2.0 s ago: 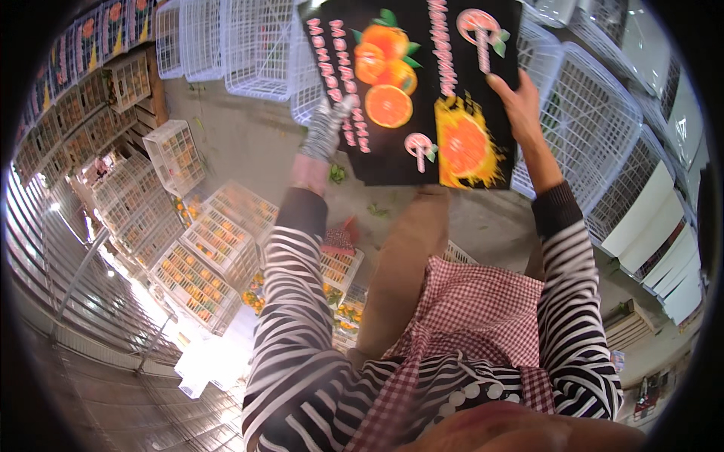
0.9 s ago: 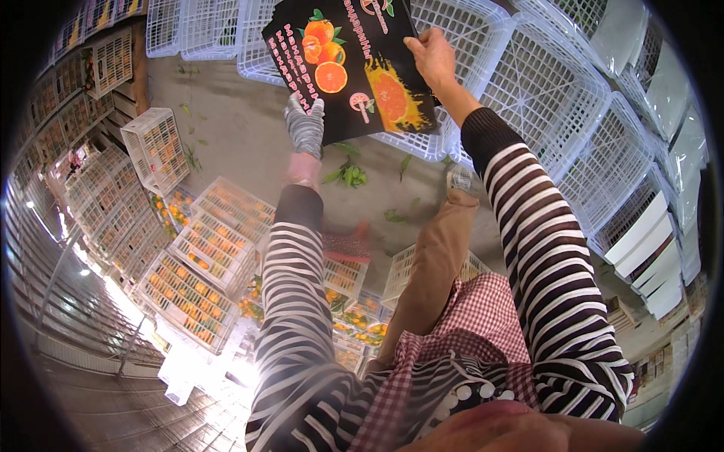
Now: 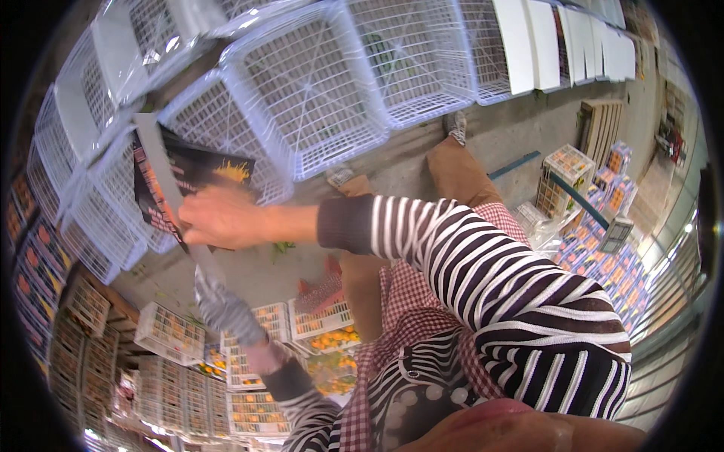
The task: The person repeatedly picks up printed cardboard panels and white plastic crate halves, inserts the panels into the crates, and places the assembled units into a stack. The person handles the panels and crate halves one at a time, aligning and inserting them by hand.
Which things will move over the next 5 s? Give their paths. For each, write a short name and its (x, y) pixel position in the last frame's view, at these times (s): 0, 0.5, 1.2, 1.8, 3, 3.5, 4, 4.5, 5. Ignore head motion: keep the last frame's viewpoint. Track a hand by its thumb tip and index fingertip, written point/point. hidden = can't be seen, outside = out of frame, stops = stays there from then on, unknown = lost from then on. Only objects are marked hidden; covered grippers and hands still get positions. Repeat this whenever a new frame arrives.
printed mandarin panel with white back: (164, 175) (440, 59) (462, 38) (430, 31) (458, 15) (498, 41) (486, 45) (471, 42) outside
left hand: (213, 274)/(198, 265) (386, 149)/(371, 137) (456, 72)/(453, 70) (419, 47)/(409, 46) (477, 30)/(470, 28) (468, 52)/(448, 36) (470, 60)/(450, 42) (476, 47)/(458, 20) (459, 25)/(436, 2)
right hand: (195, 235)/(194, 221) (491, 53)/(516, 35) (478, 47)/(466, 49) (506, 29)/(516, 25) (504, 18)/(491, 13) (557, 49)/(551, 51) (527, 46)/(525, 43) (474, 68)/(485, 46) (453, 69)/(451, 55)

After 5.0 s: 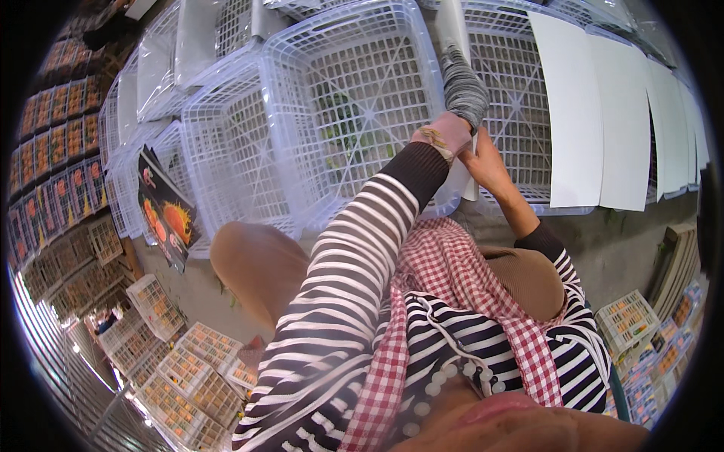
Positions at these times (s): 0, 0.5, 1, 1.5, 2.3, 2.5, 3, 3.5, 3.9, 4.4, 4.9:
printed mandarin panel with white back: (455, 40) (456, 79) (477, 81) (494, 58) stops
printed mandarin panel with white back: hidden hidden hidden hidden hidden hidden (170, 207) (170, 192) (178, 200) (181, 192) (171, 203)
pale blue-white plastic crate: (232, 153) (232, 153) (240, 153) (249, 145) (262, 153) (262, 153) (278, 141) (280, 141) (232, 173) stops
left hand: (485, 79)/(446, 43) (460, 83)/(428, 40) (298, 117)/(267, 106) (307, 112)/(279, 99) (196, 184)/(174, 176) (163, 215)/(140, 223) (198, 239)/(201, 236) (193, 234)/(197, 235) (179, 247)/(177, 266) (175, 231)/(158, 245) (173, 231)/(158, 241)
right hand: (460, 149)/(470, 128) (458, 150)/(478, 115) (476, 144)/(498, 111) (443, 131)/(442, 91) (267, 132)/(268, 94) (259, 114)/(267, 67) (299, 103)/(312, 81) (314, 102)/(322, 82) (255, 128)/(265, 112) (173, 286)/(183, 284) (178, 206)/(184, 200)

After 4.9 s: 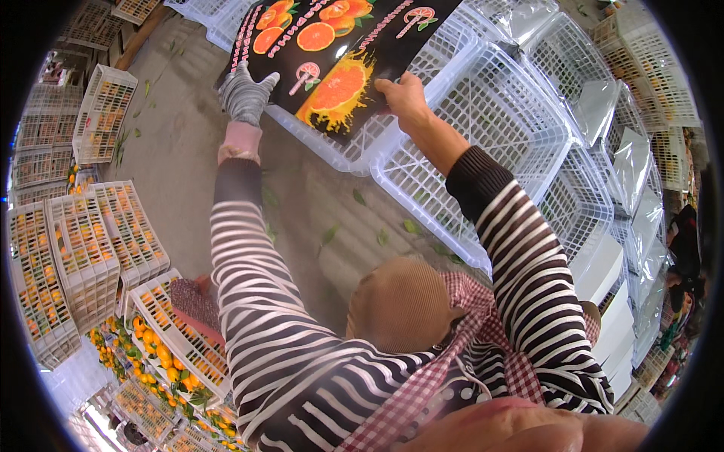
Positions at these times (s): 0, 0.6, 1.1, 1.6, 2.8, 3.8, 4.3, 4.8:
printed mandarin panel with white back: (600, 266) (600, 266) (600, 266) (600, 266) (600, 266) (600, 266) (589, 288) (582, 291)
printed mandarin panel with white back: (339, 56) (503, 76) (688, 258) (624, 303) (574, 266) (583, 271) stops
pale blue-white plastic crate: (571, 209) (571, 209) (571, 209) (571, 209) (571, 209) (559, 236) (554, 233) (566, 240)
left hand: (273, 75)/(236, 60) (407, 76)/(393, 81) (591, 52)/outside (584, 264)/(595, 266) (563, 276)/(563, 250) (528, 196)/(520, 172) (517, 184)/(512, 167) (530, 187)/(523, 174)
right hand: (373, 78)/(375, 82) (560, 106)/(555, 108) (690, 237)/(693, 229) (642, 249)/(644, 243) (566, 237)/(571, 238) (580, 262)/(599, 252) (594, 259)/(606, 263) (585, 265)/(587, 268)

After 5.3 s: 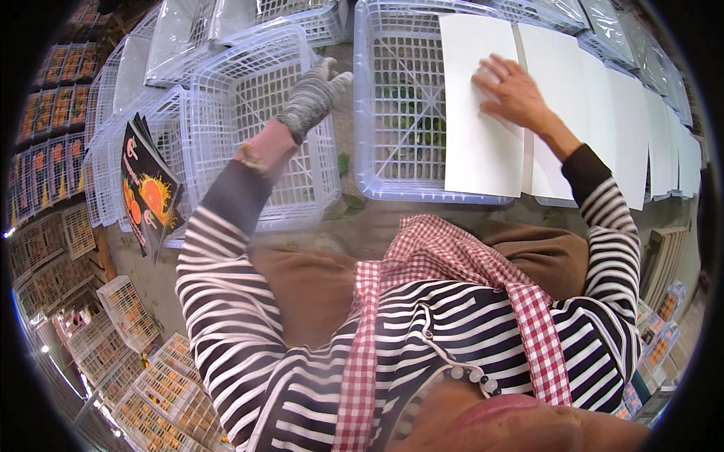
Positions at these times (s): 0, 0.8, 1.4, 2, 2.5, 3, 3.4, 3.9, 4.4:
printed mandarin panel with white back: hidden hidden (183, 162) (142, 195) (175, 187) (174, 179) (217, 130) (327, 59) (305, 8)
left hand: (349, 76)/(329, 63) (173, 220)/(160, 229) (90, 357)/(64, 340) (101, 338)/(80, 345) (155, 223)/(159, 213) (151, 213)/(150, 206) (208, 154)/(218, 134) (238, 81)/(247, 68) (217, 76)/(227, 54)
right hand: (491, 97)/(485, 68) (240, 335)/(241, 337) (184, 162)/(198, 143) (160, 147)/(168, 141) (211, 135)/(215, 141) (243, 160)/(222, 129) (261, 167)/(250, 125) (437, 45)/(413, 44) outside

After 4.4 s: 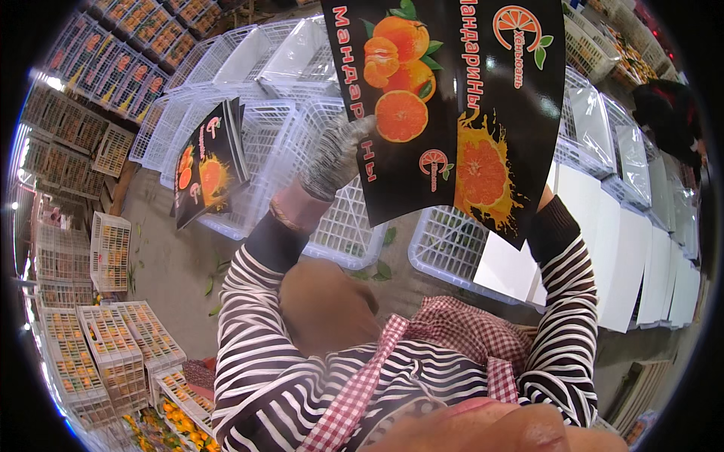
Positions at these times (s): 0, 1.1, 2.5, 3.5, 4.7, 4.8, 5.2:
printed mandarin panel with white back: (450, 113) (400, 126) (409, 177) (362, 140) (492, 214) (476, 211) (428, 199)
left hand: (376, 121)/(384, 110) (387, 149)/(387, 131) (421, 56)/(415, 48) outside (476, 192)/(466, 190) (464, 184)/(452, 176) (393, 171)/(385, 150)
right hand: (524, 101)/(481, 108) (447, 85)/(428, 90) (418, 79)/(426, 91) (446, 184)/(442, 196) (518, 203)/(505, 207) (511, 201)/(499, 208) (463, 217)/(448, 192)

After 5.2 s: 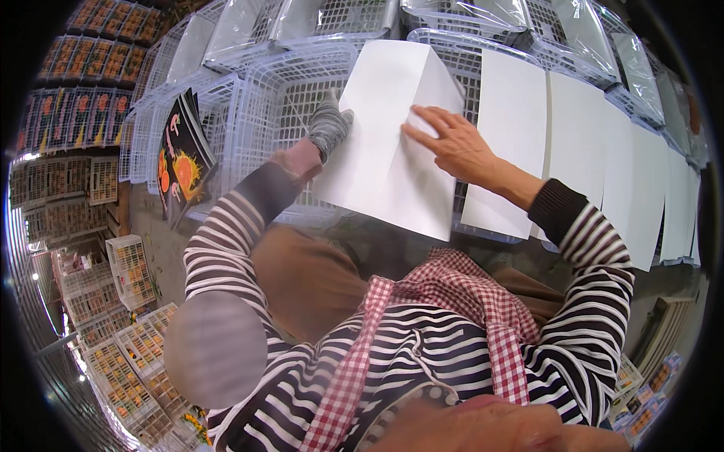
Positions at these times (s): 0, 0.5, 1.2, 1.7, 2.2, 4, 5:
printed mandarin panel with white back: (390, 136) (415, 138) (419, 132) (416, 96) stops
printed mandarin panel with white back: hidden hidden hidden hidden (194, 166) (207, 104) (260, 33)
left hand: (352, 112)/(340, 93) (412, 151)/(387, 113) (410, 150)/(376, 117) (250, 146)/(228, 141) (180, 207)/(174, 219) (175, 142)/(174, 134) (283, 67)/(287, 57)
right hand: (439, 148)/(412, 123) (406, 98)/(393, 81) (403, 100)/(396, 88) (379, 90)/(380, 84) (213, 150)/(219, 134) (278, 85)/(276, 84) (296, 115)/(291, 62)

